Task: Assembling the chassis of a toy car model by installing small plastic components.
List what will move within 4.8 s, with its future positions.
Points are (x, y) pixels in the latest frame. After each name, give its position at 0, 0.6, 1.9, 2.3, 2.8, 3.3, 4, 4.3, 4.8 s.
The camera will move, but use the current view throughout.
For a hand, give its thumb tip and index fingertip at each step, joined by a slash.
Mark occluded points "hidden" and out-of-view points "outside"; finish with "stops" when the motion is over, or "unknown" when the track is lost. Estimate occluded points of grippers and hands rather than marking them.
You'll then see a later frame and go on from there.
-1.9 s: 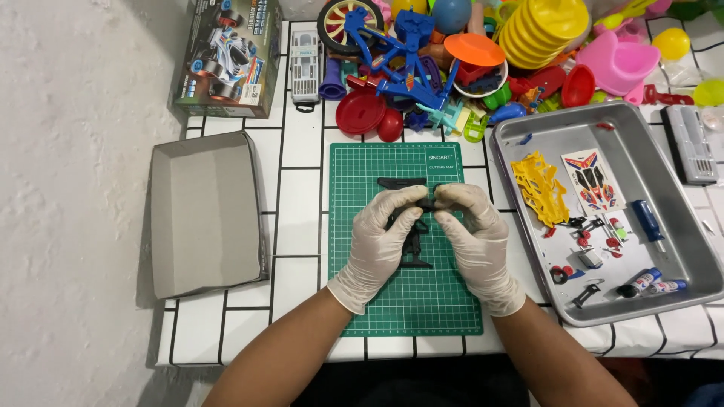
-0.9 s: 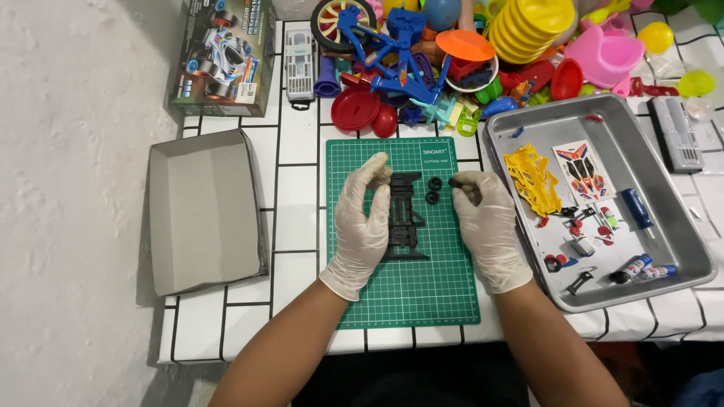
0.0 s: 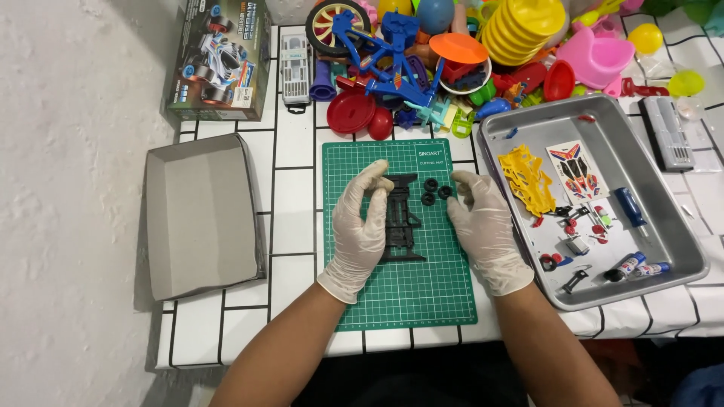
small black tire: (612, 275) (612, 275) (612, 275) (612, 275) (612, 275) (612, 275) (618, 264) (587, 244) (424, 180)
small black wheel hub: (546, 262) (546, 262) (546, 262) (546, 262) (546, 262) (546, 262) (534, 234) (527, 219) (412, 173)
left hand: (381, 188)/(384, 166) (383, 189)/(387, 168) (381, 188)/(387, 168) (382, 189)/(386, 168) (398, 198)/(401, 175) (555, 267)/(550, 243) (564, 274)/(554, 250) (535, 235)/(545, 210) (415, 180)/(412, 165)
right hand: (449, 202)/(452, 178) (445, 196)/(444, 180) (439, 204)/(439, 172) (443, 200)/(439, 174) (478, 247)/(472, 220) (647, 279)/(642, 269) (621, 272)/(616, 261) (584, 254)/(579, 229) (422, 188)/(428, 170)

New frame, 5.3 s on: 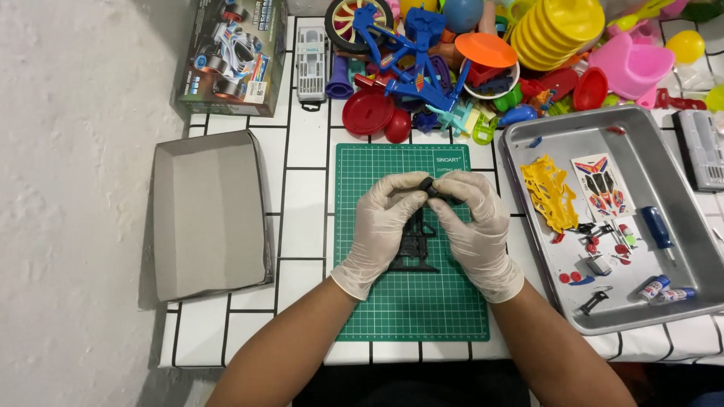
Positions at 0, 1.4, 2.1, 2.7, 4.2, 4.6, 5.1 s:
small black tire: (431, 189) (441, 202) (427, 191) (440, 199) (459, 212) (454, 208) (453, 206)
left hand: (426, 192)/(423, 177) (436, 209)/(438, 188) (421, 196)/(424, 180) (434, 204)/(437, 187) (390, 184)/(391, 160) stops
right hand: (426, 196)/(435, 184) (441, 207)/(451, 192) (434, 205)/(448, 176) (438, 206)/(447, 194) (461, 223)/(461, 198) (457, 220)/(458, 197) (451, 218)/(457, 191)

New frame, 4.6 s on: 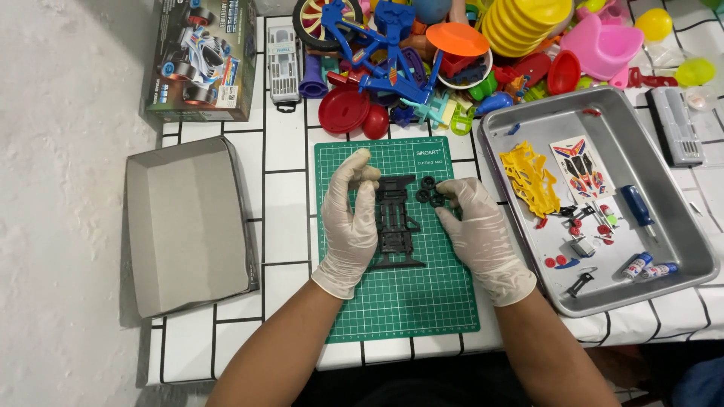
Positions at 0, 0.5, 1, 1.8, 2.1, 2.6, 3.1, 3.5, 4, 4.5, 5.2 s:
left hand: (366, 180)/(367, 157) (366, 181)/(369, 157) (366, 182)/(368, 157) (365, 181)/(367, 156) (365, 182)/(366, 156) (367, 182)/(370, 156) (370, 185)/(371, 157) (367, 190)/(350, 140) (365, 184)/(346, 138) (369, 189)/(350, 141) (478, 245)/(490, 230)
right hand: (441, 212)/(440, 189) (435, 210)/(438, 183) (419, 209)/(425, 176) (421, 204)/(426, 176) (423, 207)/(428, 174) (428, 207)/(429, 176) (488, 221)/(473, 228) (649, 240)/(645, 220) (629, 233)/(621, 230) (626, 231)/(627, 225) (576, 241)/(571, 236)

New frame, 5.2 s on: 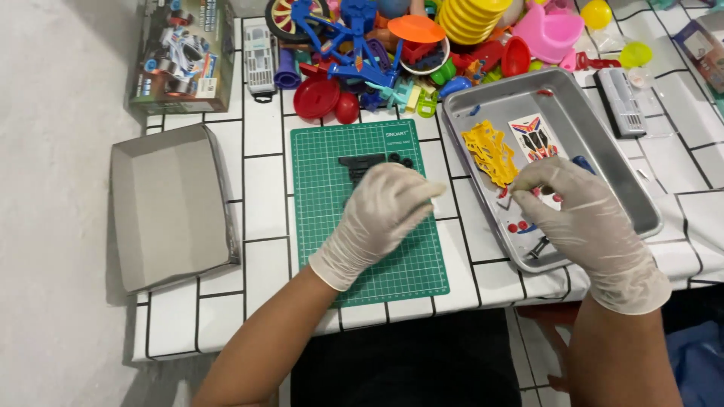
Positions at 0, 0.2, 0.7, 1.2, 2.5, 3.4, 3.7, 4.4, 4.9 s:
black toy car chassis: (360, 168) (360, 168) (360, 168) (360, 168) (360, 168) (358, 191) (359, 188) (359, 187) (356, 182)
small metal contact piece: (508, 194) (441, 204) (355, 189) (346, 184) (369, 207) (367, 206) (366, 205) (366, 208) (363, 198)
left hand: (433, 201)/(439, 183) (436, 212)/(438, 201) (345, 192)/(348, 180) (338, 185)/(340, 174) (368, 212)/(364, 203) (350, 208)/(350, 195) (349, 202)/(350, 199) (348, 198)/(346, 199) (345, 194)/(350, 195)
right hand: (520, 194)/(516, 189) (446, 203)/(448, 204) (382, 188)/(367, 174) (354, 187)/(352, 183) (373, 207)/(369, 205) (371, 205)/(368, 203) (372, 205)/(370, 203) (371, 208)/(369, 205) (369, 199)/(366, 188)

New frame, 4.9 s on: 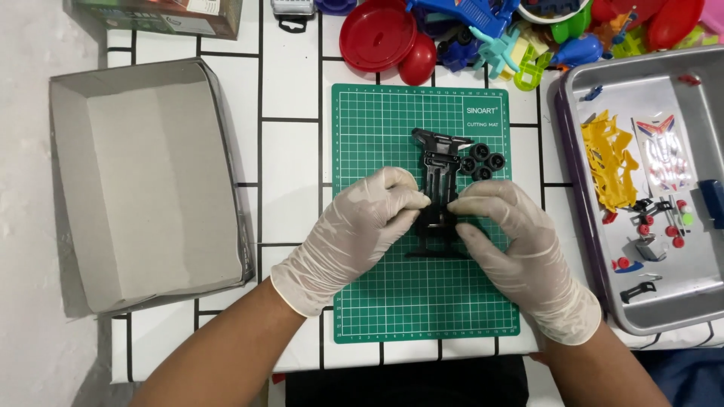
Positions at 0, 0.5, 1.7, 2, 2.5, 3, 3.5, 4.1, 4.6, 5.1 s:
black toy car chassis: (439, 193) (445, 180) (438, 172) (437, 174) (435, 174) (431, 179) (431, 177) (429, 176) (425, 175) (419, 166)
left hand: (417, 205)/(425, 209) (419, 196)/(430, 191) (434, 221)/(439, 167) (435, 220)/(438, 159) (433, 221)/(439, 163) (424, 218)/(428, 168) (423, 217)/(426, 172) (423, 216)/(428, 175) (421, 217)/(428, 177) (426, 214)/(424, 172)
right hand: (454, 221)/(451, 204) (455, 245)/(478, 194) (434, 246)/(454, 190) (429, 248)/(456, 188) (429, 245)/(450, 194) (419, 246)/(441, 197) (419, 247)/(434, 199) (417, 249)/(439, 192) (415, 249)/(433, 203) (412, 247)/(447, 191)

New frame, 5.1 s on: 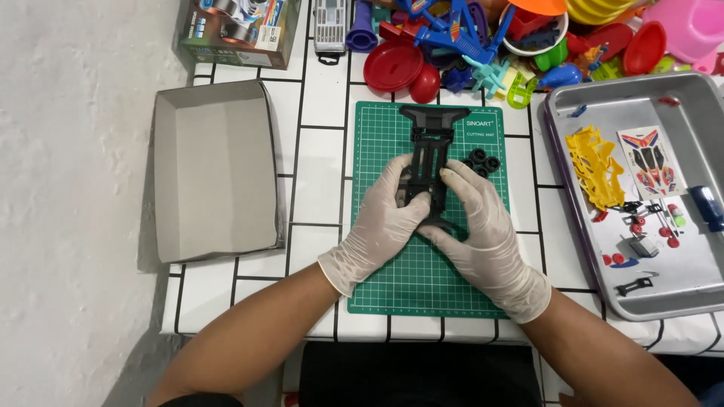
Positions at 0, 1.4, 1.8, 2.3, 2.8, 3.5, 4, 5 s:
black toy car chassis: (428, 167) (450, 152) (451, 152) (448, 152) (454, 155) stops
black plastic clip: (633, 286) (633, 286) (633, 286) (633, 286) (630, 276) (616, 247) (623, 243) (645, 254)
left hand: (429, 195)/(428, 162) (425, 146)/(450, 134) (435, 149)/(466, 143) (433, 145)/(462, 137) (439, 149)/(467, 143) (434, 152)/(468, 151) stops
right hand: (418, 223)/(443, 170) (458, 209)/(482, 159) (529, 202)/(537, 226) (666, 271)/(663, 263) (645, 270)/(638, 268) (632, 233)/(636, 227) (641, 235)/(634, 225) (652, 234)/(637, 238)

